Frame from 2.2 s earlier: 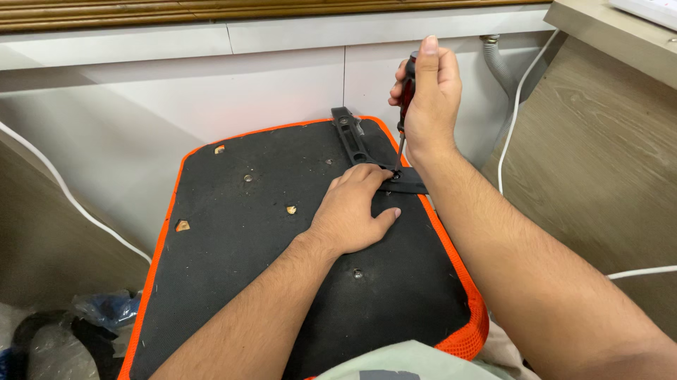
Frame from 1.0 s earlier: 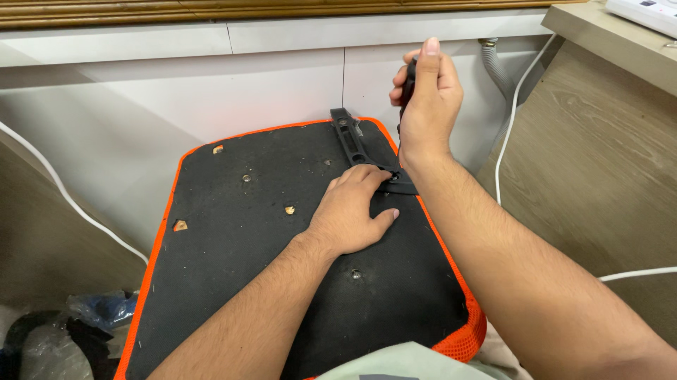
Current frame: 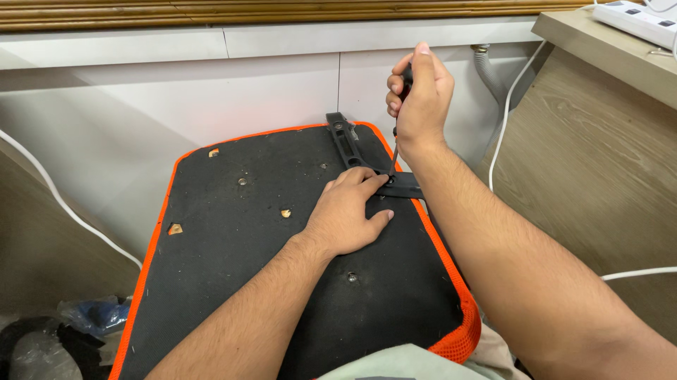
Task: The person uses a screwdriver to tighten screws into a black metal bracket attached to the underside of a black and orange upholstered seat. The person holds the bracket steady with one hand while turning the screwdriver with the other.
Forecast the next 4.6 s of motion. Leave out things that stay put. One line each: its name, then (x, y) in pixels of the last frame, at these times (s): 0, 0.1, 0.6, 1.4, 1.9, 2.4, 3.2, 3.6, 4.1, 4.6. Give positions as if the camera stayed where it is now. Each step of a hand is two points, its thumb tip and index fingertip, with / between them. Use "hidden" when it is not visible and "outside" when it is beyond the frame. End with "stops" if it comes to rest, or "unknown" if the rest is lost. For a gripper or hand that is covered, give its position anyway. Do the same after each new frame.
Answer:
red and black screwdriver: (401, 114) (400, 114) (400, 113) (397, 115) (400, 110) (386, 111) (387, 111) (392, 112) stops
right hand: (425, 45)/(402, 74) (422, 44)/(400, 74) (417, 45)/(398, 69) (413, 52)/(396, 87) (412, 43)/(394, 71) (379, 46)/(371, 80) (393, 42)/(383, 67) (395, 44)/(385, 72) (408, 45)/(388, 70) (407, 50)/(397, 63)

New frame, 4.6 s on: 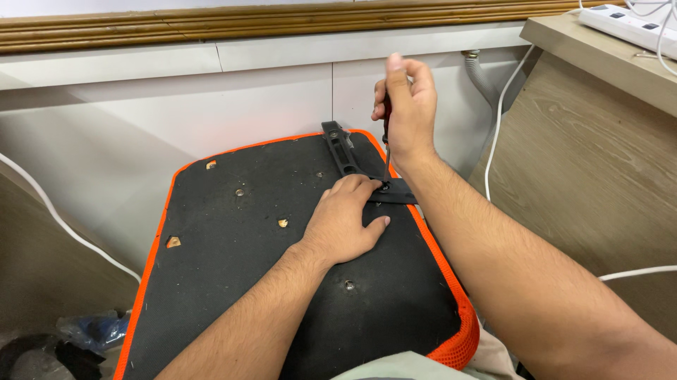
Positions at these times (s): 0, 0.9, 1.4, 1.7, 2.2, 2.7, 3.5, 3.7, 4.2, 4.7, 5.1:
red and black screwdriver: (387, 121) (385, 119) (387, 120) (414, 110) (418, 117) stops
left hand: (384, 221)/(379, 181) (384, 221)/(379, 181) (387, 210)/(379, 181) (380, 188)/(379, 185) (379, 184)/(378, 186) (382, 191)/(377, 185) (380, 187)/(380, 185) (383, 192)/(381, 186) (395, 195)/(379, 186) (390, 186)/(378, 185) (390, 187)/(384, 182)
right hand: (398, 61)/(389, 73) (409, 56)/(374, 83) (387, 68)/(384, 78) (443, 42)/(423, 54) (439, 63)/(421, 74) (438, 67)/(421, 77) (439, 67)/(421, 79) (439, 67)/(421, 78) (443, 66)/(422, 77) stops

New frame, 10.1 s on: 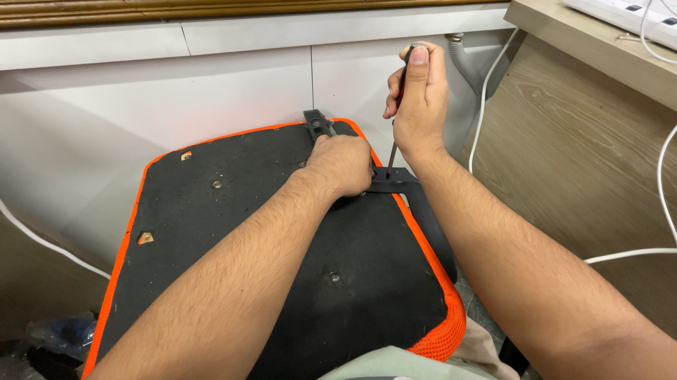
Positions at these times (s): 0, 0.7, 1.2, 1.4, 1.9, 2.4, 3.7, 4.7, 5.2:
red and black screwdriver: (400, 101) (399, 103) (399, 102) (397, 102) (379, 107) (379, 108) (372, 106) (364, 110) (363, 112)
left hand: (366, 175)/(355, 178) (369, 173)/(361, 176) (370, 175)/(363, 176) (365, 179)/(358, 180) (359, 176)/(365, 171) (357, 177)/(364, 172) (370, 151)/(366, 157) (374, 163)/(367, 165) (371, 162)/(369, 163)
right hand: (423, 49)/(402, 60) (424, 49)/(402, 62) (423, 49)/(401, 62) (421, 50)/(400, 63) (394, 50)/(383, 59) (397, 52)/(385, 59) (361, 129)/(350, 126) (369, 52)/(354, 82) (374, 29)/(344, 76)

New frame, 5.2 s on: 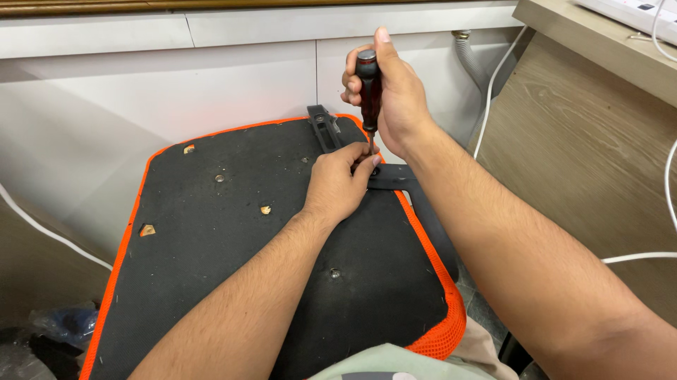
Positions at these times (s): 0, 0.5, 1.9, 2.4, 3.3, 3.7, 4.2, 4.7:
red and black screwdriver: (370, 107) (375, 107) (349, 110) (345, 110) (422, 98) (426, 114) stops
left hand: (377, 158)/(375, 158) (377, 155)/(375, 151) (366, 153)/(360, 156) (366, 151)/(361, 148) (366, 168)/(370, 169) (364, 174)/(368, 174) (365, 178)/(361, 167) (363, 175)/(361, 176)
right hand: (385, 22)/(353, 69) (401, 30)/(363, 65) (337, 104)/(335, 94) (336, 126)/(335, 108) (410, 95)/(408, 101) (416, 105)/(416, 109) stops

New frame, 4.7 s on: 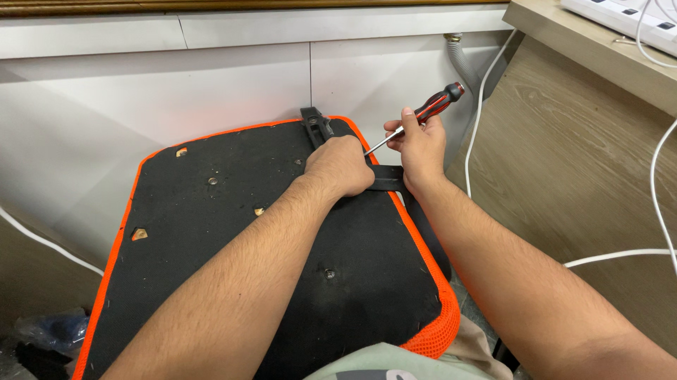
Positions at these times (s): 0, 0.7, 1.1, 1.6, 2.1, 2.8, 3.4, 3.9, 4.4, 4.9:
red and black screwdriver: (415, 117) (416, 117) (418, 118) (423, 118) (417, 113) (364, 108) (364, 105) (376, 104) (365, 104) (367, 103)
left hand: (356, 177)/(354, 177) (364, 171)/(364, 173) (366, 171)/(362, 172) (368, 169)/(358, 171) (356, 172)/(359, 173) (358, 178)/(358, 171) (363, 176)/(361, 158) (367, 189)/(359, 170) (369, 196)/(369, 174) (368, 196)/(368, 176)
right hand: (408, 109)/(406, 114) (408, 110)/(406, 114) (411, 110)/(408, 114) (416, 109)/(413, 115) (408, 107)/(403, 112) (348, 122)/(353, 105) (357, 122)/(355, 113) (373, 119)/(367, 117) (363, 116)/(361, 114) (370, 108)/(355, 116)

